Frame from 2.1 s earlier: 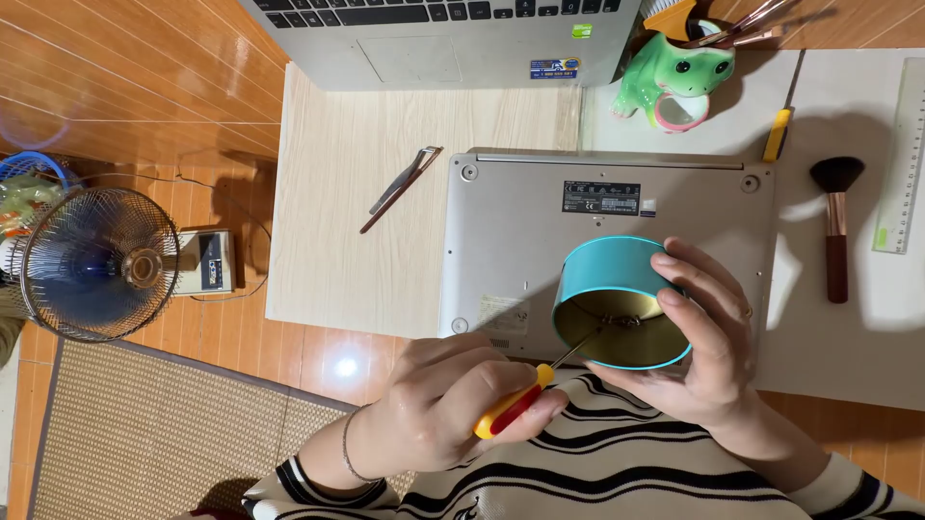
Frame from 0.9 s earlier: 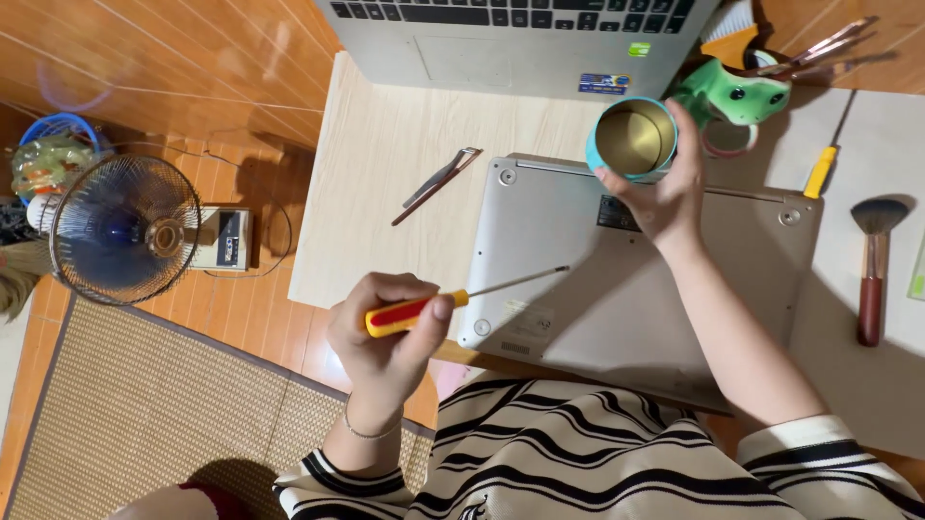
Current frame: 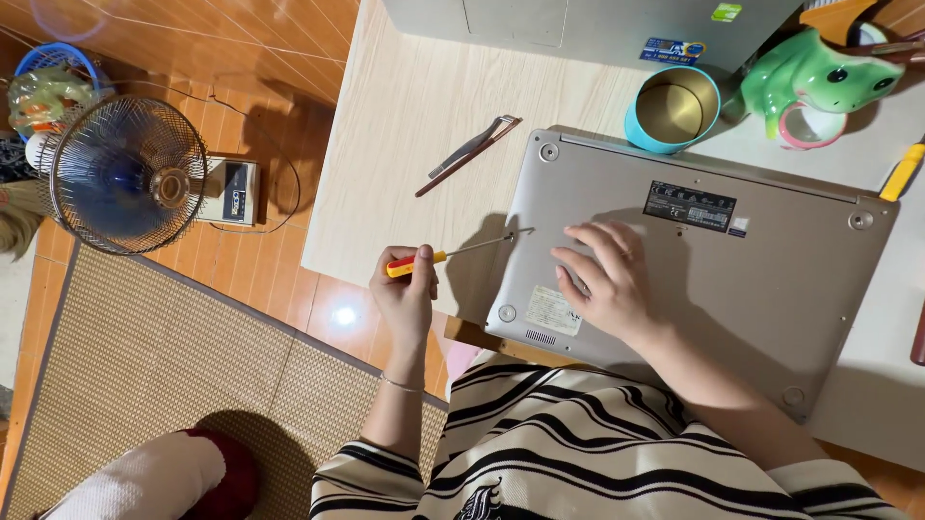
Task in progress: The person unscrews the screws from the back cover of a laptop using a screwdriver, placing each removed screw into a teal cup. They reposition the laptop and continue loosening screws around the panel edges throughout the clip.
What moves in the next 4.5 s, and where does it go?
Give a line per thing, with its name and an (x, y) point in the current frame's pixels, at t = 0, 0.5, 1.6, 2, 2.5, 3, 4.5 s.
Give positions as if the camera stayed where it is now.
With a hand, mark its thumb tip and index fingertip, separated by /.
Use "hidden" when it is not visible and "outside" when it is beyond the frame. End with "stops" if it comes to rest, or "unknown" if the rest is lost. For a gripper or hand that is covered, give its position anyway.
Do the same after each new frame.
yellow and red screwdriver: (438, 257) (439, 254) (440, 257) (422, 261) stops
left hand: (424, 248)/(423, 262) (426, 245)/(427, 259) (427, 248)/(427, 260) (407, 254)/(409, 266) stops
right hand: (562, 266)/(562, 251) (561, 270)/(557, 264) (510, 238)/(514, 231) (510, 239)/(513, 239) (511, 232)/(514, 231) (523, 240)/(518, 236) (512, 241)/(511, 237)

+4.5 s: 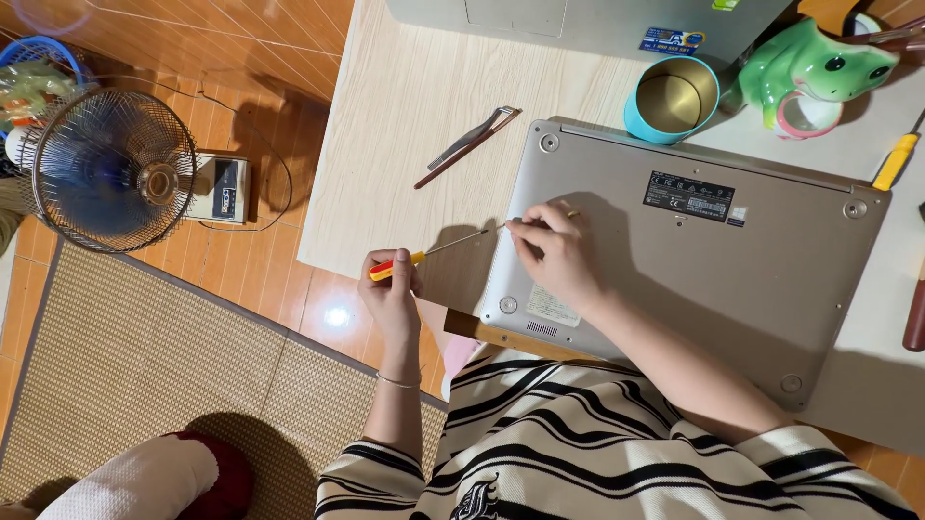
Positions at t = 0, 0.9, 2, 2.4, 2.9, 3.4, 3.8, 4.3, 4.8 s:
yellow and red screwdriver: (418, 257) (420, 225) (430, 239) (442, 256) (442, 256) (441, 255) (438, 254) (427, 257) (427, 257)
left hand: (401, 251)/(405, 262) (413, 235)/(413, 226) (417, 244)/(421, 243) (429, 256)/(435, 257) (426, 252)/(436, 256) (427, 251)/(436, 256) (422, 250)/(433, 255) (410, 254)/(422, 259) (410, 254)/(421, 260)

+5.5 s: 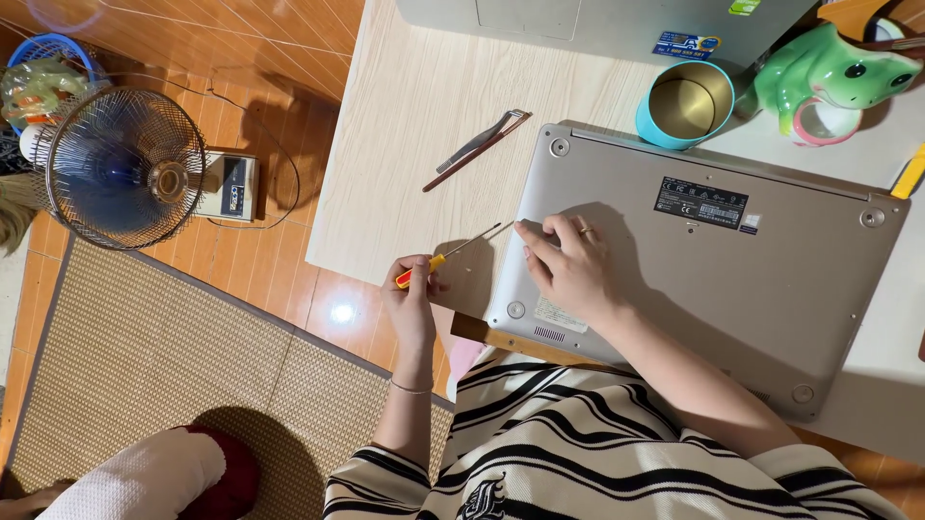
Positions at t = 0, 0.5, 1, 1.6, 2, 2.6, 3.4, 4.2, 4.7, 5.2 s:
yellow and red screwdriver: (437, 260) (438, 260) (437, 260) (459, 255) (473, 247) hidden hidden hidden hidden hidden
left hand: (419, 259)/(431, 262) (420, 257)/(432, 262) (421, 258)/(432, 263) (465, 254)/(455, 254) (480, 245)/(466, 248) (534, 231)/(530, 230) (528, 219)/(505, 221) (515, 223)/(519, 205) (507, 241)/(493, 245) (526, 218)/(485, 246)
right hand: (529, 253)/(516, 229) (528, 256)/(516, 234) (530, 252)/(518, 229) (536, 267)/(527, 240) (536, 268)/(524, 238) (537, 266)/(532, 249) (537, 269)/(529, 245) (539, 272)/(529, 252) (540, 270)/(531, 253) (540, 266)/(526, 243)

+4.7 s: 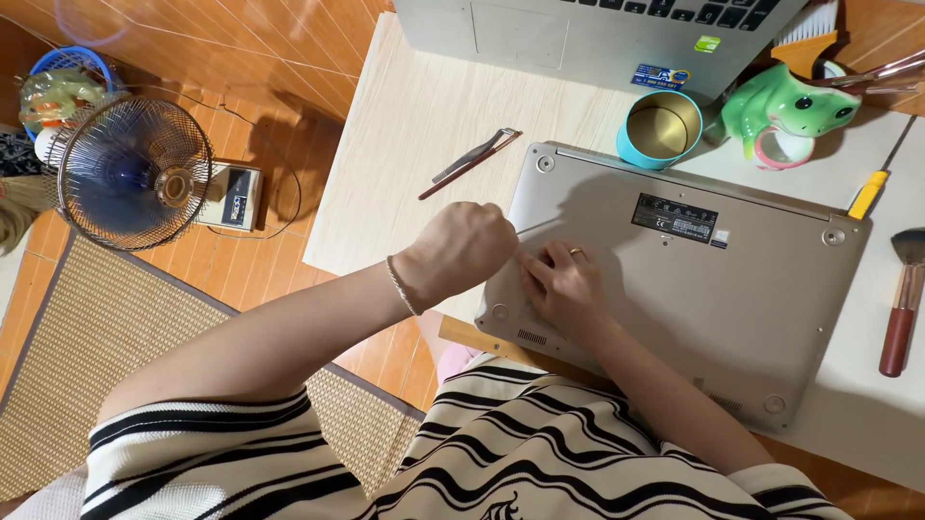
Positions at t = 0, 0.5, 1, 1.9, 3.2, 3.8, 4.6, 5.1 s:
teal metal cup: (661, 130) (661, 130) (661, 130) (661, 130) (661, 130) (661, 130) (657, 133) (678, 186)
left hand: (495, 242)/(481, 246) (513, 222)/(474, 247) (473, 256)/(464, 259) (481, 272)/(483, 268) (458, 235)/(454, 233) (436, 273)/(430, 237) (436, 271)/(435, 255) (425, 275)/(406, 243)
right hand: (525, 272)/(517, 255) (525, 268)/(513, 246) (526, 273)/(515, 251) (522, 273)/(527, 270) (521, 274)/(510, 249) (520, 277)/(511, 245) (620, 160)/(706, 96) (639, 218)/(725, 154)

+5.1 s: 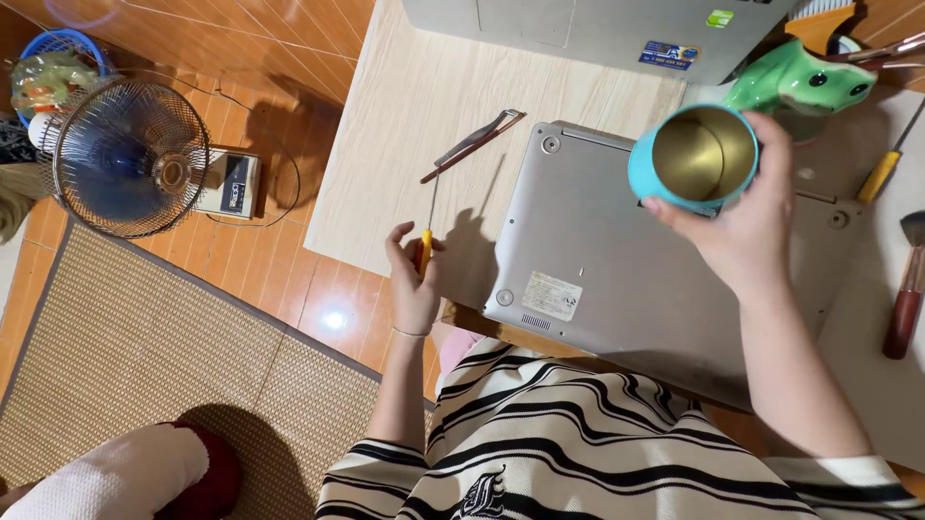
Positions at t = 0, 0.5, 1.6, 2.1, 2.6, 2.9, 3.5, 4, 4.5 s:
teal metal cup: (695, 160) (742, 322) (725, 348) (726, 348) (724, 319) (917, 338) (745, 185) (650, 105) (656, 95)
yellow and red screwdriver: (426, 237) (482, 284) (643, 405) (636, 399) (619, 369) (629, 345) (579, 325) (545, 312) (548, 276)
tiny screw: hidden hidden hidden (698, 373) (725, 374) (738, 364) (683, 328) (650, 306) (653, 284)
left hand: (434, 258)/(414, 226) (471, 297)/(478, 274) (654, 456)/(637, 403) (642, 448)/(631, 391) (609, 382)/(595, 347) (613, 348)/(603, 326) (567, 324)/(556, 311) (531, 312)/(524, 303) (528, 264)/(527, 264)
right hand: (653, 195)/(744, 126) (680, 351)/(808, 287) (671, 368)/(787, 342) (665, 368)/(790, 337) (674, 351)/(781, 295) (847, 347)/outside (719, 223)/(803, 145) (629, 148)/(717, 66) (810, 256)/(907, 245)

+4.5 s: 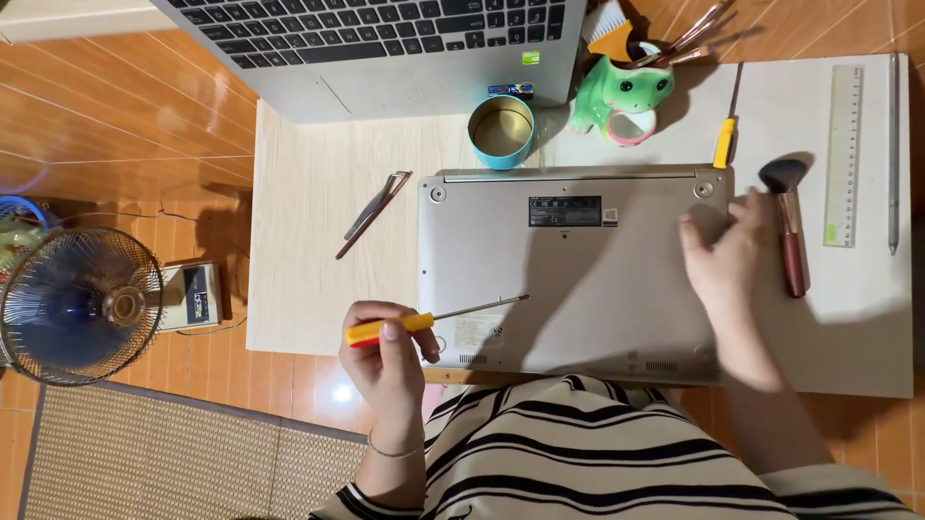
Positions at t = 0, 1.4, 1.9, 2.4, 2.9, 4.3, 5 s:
yellow and red screwdriver: (419, 322) (604, 167) (608, 165) (608, 163) (570, 181) (652, 165) (660, 172)
tiny screw: (525, 296) (670, 181) (667, 183) (666, 181) (665, 187) (664, 198) (662, 200)
left hand: (392, 318)/(401, 315) (595, 150)/(595, 165) (599, 145)/(598, 165) (599, 144)/(598, 165) (553, 167)/(560, 178) (669, 167)/(661, 162) (671, 179)/(659, 178)
right hand: (682, 220)/(752, 189) (664, 203)/(688, 169) (664, 201)/(683, 173) (679, 194)/(680, 174) (681, 205)/(696, 175) (655, 218)/(678, 179) (655, 216)/(681, 177)

